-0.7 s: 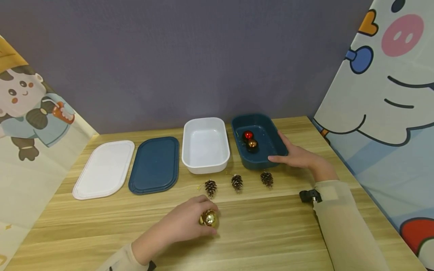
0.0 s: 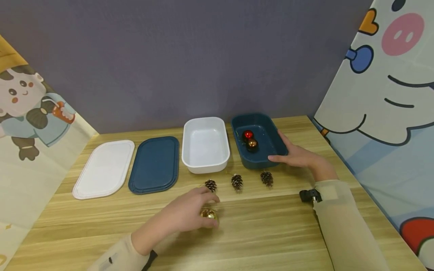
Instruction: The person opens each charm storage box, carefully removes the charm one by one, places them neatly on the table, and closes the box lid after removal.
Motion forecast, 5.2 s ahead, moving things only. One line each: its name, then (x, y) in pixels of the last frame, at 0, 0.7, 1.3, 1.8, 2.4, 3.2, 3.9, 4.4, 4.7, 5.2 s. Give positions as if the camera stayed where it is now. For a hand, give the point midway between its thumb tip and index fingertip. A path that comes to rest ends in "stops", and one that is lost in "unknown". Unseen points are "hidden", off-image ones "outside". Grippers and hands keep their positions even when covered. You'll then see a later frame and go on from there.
bronze ball ornament: (252, 144) (252, 144) (252, 144) (252, 144) (254, 145) (255, 144) (260, 133) (260, 129) (257, 135) (249, 151)
left hand: (220, 215) (240, 192) (250, 162) (258, 141) (258, 146) (261, 146) (267, 130) (270, 128) (266, 134) (257, 153)

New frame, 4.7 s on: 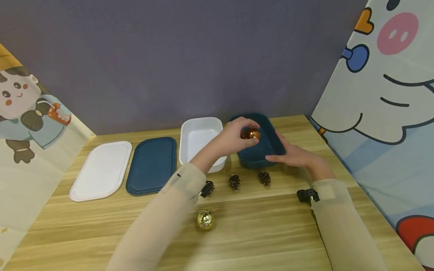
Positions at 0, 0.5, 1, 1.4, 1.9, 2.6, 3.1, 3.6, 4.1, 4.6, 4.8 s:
bronze ball ornament: (254, 135) (246, 151) (236, 166) (232, 176) (232, 192) (235, 210) (236, 213) (235, 213) (237, 213) (239, 214) (242, 214)
left hand: (263, 134) (254, 153) (244, 171) (239, 181) (236, 196) (238, 215) (239, 218) (240, 216) stops

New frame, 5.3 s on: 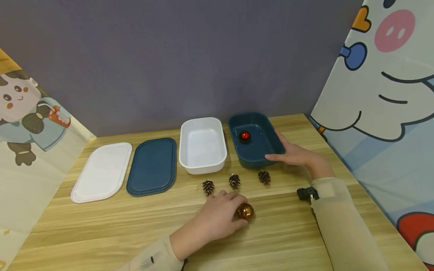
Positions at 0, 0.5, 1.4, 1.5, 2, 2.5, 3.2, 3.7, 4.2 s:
left hand: (250, 216) (245, 218) (248, 220) (248, 219) (247, 218) (247, 216) (242, 213) (240, 168) (253, 135)

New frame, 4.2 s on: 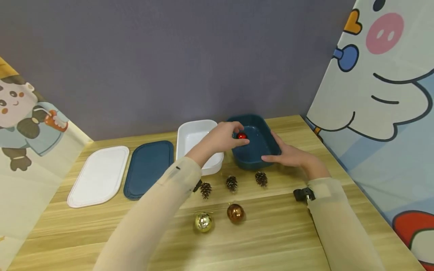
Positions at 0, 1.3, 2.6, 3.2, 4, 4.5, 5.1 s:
red ball ornament: (241, 137) (248, 137) (247, 135) (248, 148) (254, 166) (259, 177) (261, 174)
left hand: (249, 136) (252, 139) (253, 137) (257, 148) (261, 169) (265, 181) (268, 179)

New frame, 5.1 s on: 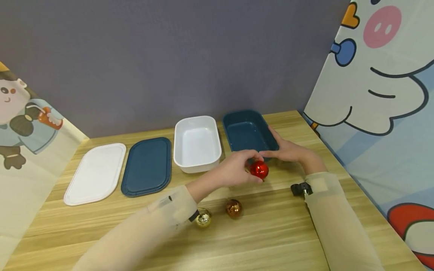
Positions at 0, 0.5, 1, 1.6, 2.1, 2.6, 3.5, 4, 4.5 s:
red ball ornament: (259, 170) (267, 187) (266, 198) (268, 200) (268, 199) (266, 201) (267, 201) (266, 201) (263, 204)
left hand: (265, 174) (272, 191) (270, 203) (270, 203) (270, 203) (266, 204) (269, 206) (270, 204) (269, 192)

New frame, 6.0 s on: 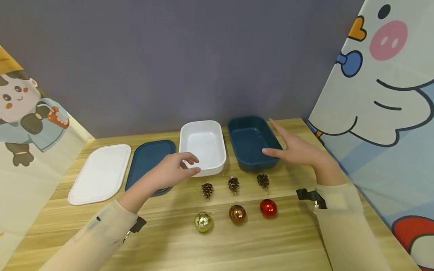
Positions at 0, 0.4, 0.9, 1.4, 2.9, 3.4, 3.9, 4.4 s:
dark blue box lid: (151, 168) (151, 168) (151, 168) (151, 168) (149, 193) (149, 195) (150, 194) (144, 189)
left hand: (200, 167) (177, 163) (150, 174) (137, 198) unknown
right hand: (269, 135) (232, 130) (174, 168) (166, 197) (166, 241) (173, 200) (169, 199) (161, 190)

